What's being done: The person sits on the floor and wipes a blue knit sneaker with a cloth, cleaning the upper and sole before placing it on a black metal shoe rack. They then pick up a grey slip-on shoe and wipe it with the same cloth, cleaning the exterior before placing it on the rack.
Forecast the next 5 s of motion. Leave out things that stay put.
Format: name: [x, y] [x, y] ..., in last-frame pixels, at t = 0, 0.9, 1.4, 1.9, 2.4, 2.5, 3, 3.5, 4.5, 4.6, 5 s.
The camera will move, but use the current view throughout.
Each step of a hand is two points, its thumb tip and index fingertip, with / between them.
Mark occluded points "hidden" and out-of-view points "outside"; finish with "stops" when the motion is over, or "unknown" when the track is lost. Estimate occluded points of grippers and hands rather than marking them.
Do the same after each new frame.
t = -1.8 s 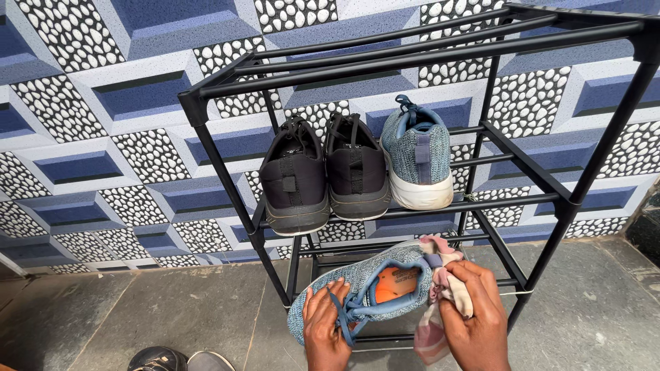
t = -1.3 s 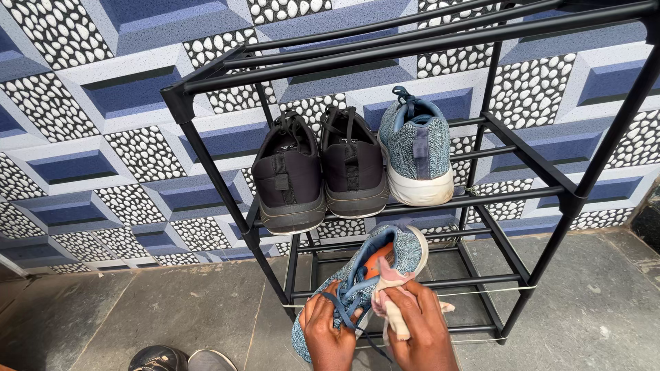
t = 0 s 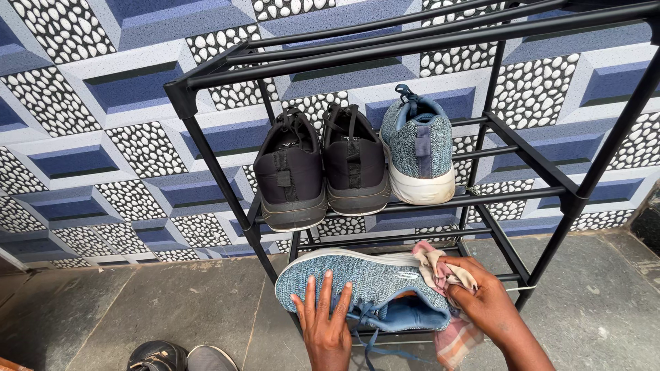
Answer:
blue knit sneaker: [361, 291] [349, 278] [358, 272] [349, 276] [350, 277] [353, 274] [369, 285] [401, 296] [413, 298] [413, 292] [416, 300]
pink and white cloth: [445, 289] [395, 301] [385, 300] [388, 298] [393, 295] [373, 315] [410, 285] [412, 275] [425, 273] [403, 284] [449, 260]
left hand: [336, 311]/[349, 284] [368, 309]/[343, 288] [368, 309]/[342, 284] [356, 306]/[344, 285] [348, 301]/[339, 281] [356, 304]/[347, 281] [351, 306]/[335, 274] [362, 321]/[363, 287] [367, 325]/[382, 294] [366, 323]/[380, 290] [383, 325]/[389, 294]
right hand: [449, 289]/[439, 264] [408, 321]/[390, 290] [399, 327]/[385, 292] [392, 325]/[386, 292] [397, 320]/[394, 289] [375, 334]/[370, 308] [415, 305]/[410, 275] [413, 299]/[411, 272] [429, 291]/[424, 266] [411, 303]/[403, 278] [450, 274]/[449, 254]

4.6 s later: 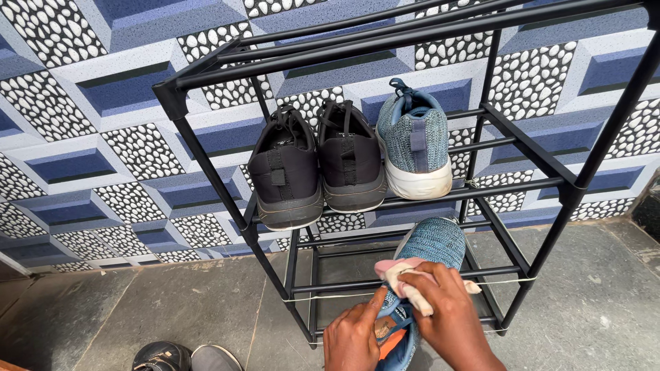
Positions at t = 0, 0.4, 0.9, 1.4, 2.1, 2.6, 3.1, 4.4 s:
blue knit sneaker: [415, 289] [418, 296] [412, 289] [407, 290] [390, 286] [384, 290] [370, 286] [366, 276]
pink and white cloth: [404, 281] [450, 256] [407, 284] [424, 267] [416, 276] [422, 269] [383, 302] [393, 294]
left hand: [367, 321]/[381, 288] [385, 323]/[390, 291] [376, 320]/[382, 298] [355, 312]/[358, 292] [343, 303]/[341, 290] [342, 303]/[340, 288] [333, 299]/[332, 290] [357, 330]/[345, 300]
right hand: [413, 300]/[404, 276] [452, 270]/[450, 250] [416, 302]/[403, 278] [431, 291]/[422, 264] [418, 296]/[414, 266] [427, 286]/[422, 258] [389, 322]/[378, 298] [399, 310]/[392, 278]

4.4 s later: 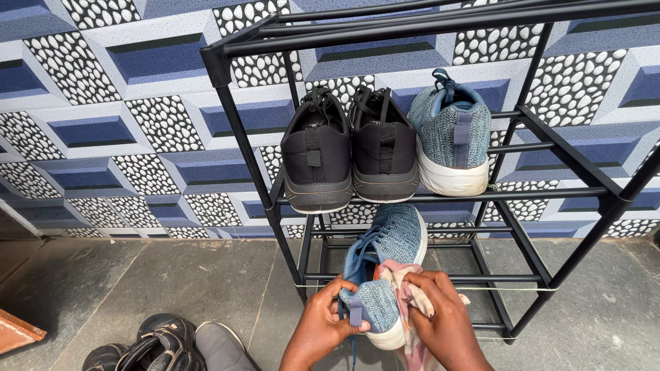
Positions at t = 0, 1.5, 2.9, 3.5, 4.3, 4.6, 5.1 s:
blue knit sneaker: [384, 273] [380, 267] [419, 303] [419, 302] [380, 274] [404, 288] [368, 263]
pink and white cloth: [409, 294] [412, 304] [446, 271] [434, 287] [403, 305] [461, 277] [399, 309]
left hand: [370, 326]/[360, 295] [369, 309]/[361, 303] [385, 347]/[387, 341] [376, 347]/[381, 343] [344, 310]/[341, 308] [357, 317]/[351, 317] [347, 299]/[342, 295]
right hand: [414, 310]/[409, 278] [412, 319]/[404, 290] [450, 285]/[449, 263] [437, 301]/[428, 274] [410, 320]/[401, 296] [464, 282]/[465, 258] [404, 332]/[393, 302]

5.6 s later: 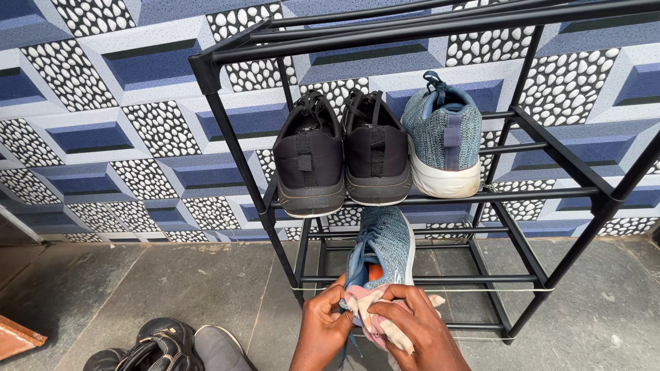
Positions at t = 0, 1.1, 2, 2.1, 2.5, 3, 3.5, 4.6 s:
blue knit sneaker: [382, 260] [386, 272] [387, 271] [388, 272] [389, 279] [388, 282] [373, 272] [480, 332]
pink and white cloth: [379, 314] [394, 321] [400, 294] [392, 300] [441, 276] [449, 274] [392, 305] outside
left hand: [356, 311]/[360, 298] [349, 333]/[350, 312] [347, 340]/[355, 314] [346, 338]/[353, 316] [349, 349]/[355, 324] [355, 351]/[354, 329] [345, 310]/[334, 307] outside
right hand: [385, 340]/[375, 310] [396, 328]/[382, 297] [395, 315]/[389, 286] [387, 323]/[378, 298] [439, 286]/[441, 257] [450, 285]/[449, 250] [394, 325]/[384, 302] outside/[497, 368]

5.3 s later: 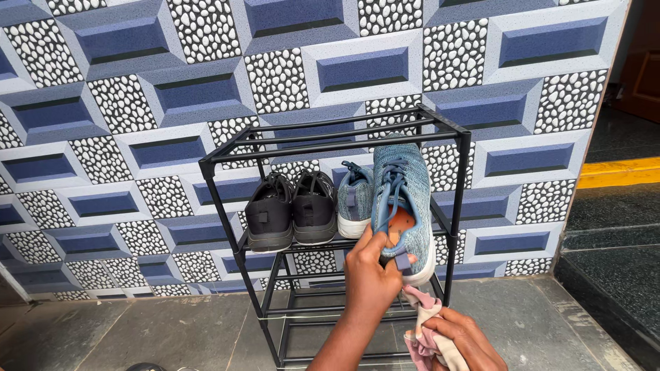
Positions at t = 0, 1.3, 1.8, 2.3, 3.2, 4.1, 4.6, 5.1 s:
blue knit sneaker: [402, 208] [401, 192] [393, 187] [391, 187] [399, 189] [409, 192] stops
pink and white cloth: [428, 335] [441, 304] [423, 224] [417, 228] [423, 236] [385, 313] [338, 369] outside
left hand: [411, 257]/[390, 252] [359, 215]/[333, 191] [373, 235]/[331, 202] [376, 227]/[331, 199] [374, 234]/[336, 203] [338, 305]/[325, 261] [326, 360]/[312, 334] outside
right hand: [422, 349]/[429, 322] [440, 315]/[446, 305] [402, 201]/[405, 162] [399, 192]/[412, 184] [402, 199]/[409, 184] [355, 275]/[365, 224] [323, 356]/[327, 308] outside/[319, 347]

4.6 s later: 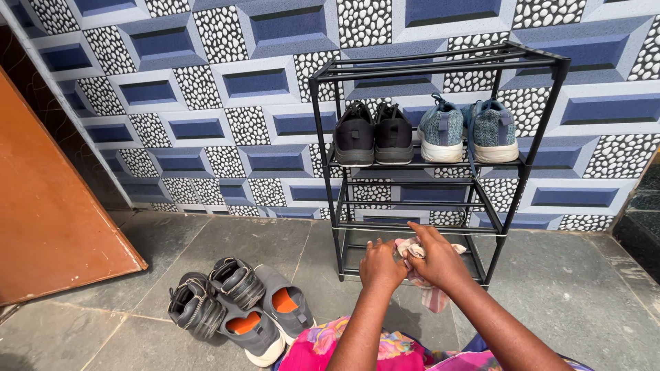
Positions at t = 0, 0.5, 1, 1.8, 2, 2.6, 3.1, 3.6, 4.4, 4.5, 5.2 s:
pink and white cloth: [421, 266] [401, 285] [430, 304] [422, 302] [419, 300] [411, 292] [400, 258] [427, 229] [401, 255] [399, 250] [404, 239]
grey slip-on shoe: [285, 303] [285, 303] [287, 278] [329, 262] [355, 242] [400, 183] [395, 168] [398, 178] [387, 185] [384, 183] [382, 179]
left hand: [407, 262]/[394, 244] [332, 290]/[304, 280] [300, 307]/[290, 309] [303, 290]/[292, 282] [313, 284]/[309, 283] [375, 243]/[368, 227] [389, 243]/[353, 216] [403, 259]/[366, 225] [398, 255]/[376, 236] stops
right hand: [408, 255]/[412, 220] [395, 275]/[397, 256] [428, 295]/[431, 286] [421, 299]/[422, 289] [420, 299]/[421, 290] [411, 288]/[414, 279] [399, 250]/[405, 231] [424, 235]/[434, 222] [387, 267]/[381, 254] [391, 267]/[382, 249] [392, 255]/[385, 236]

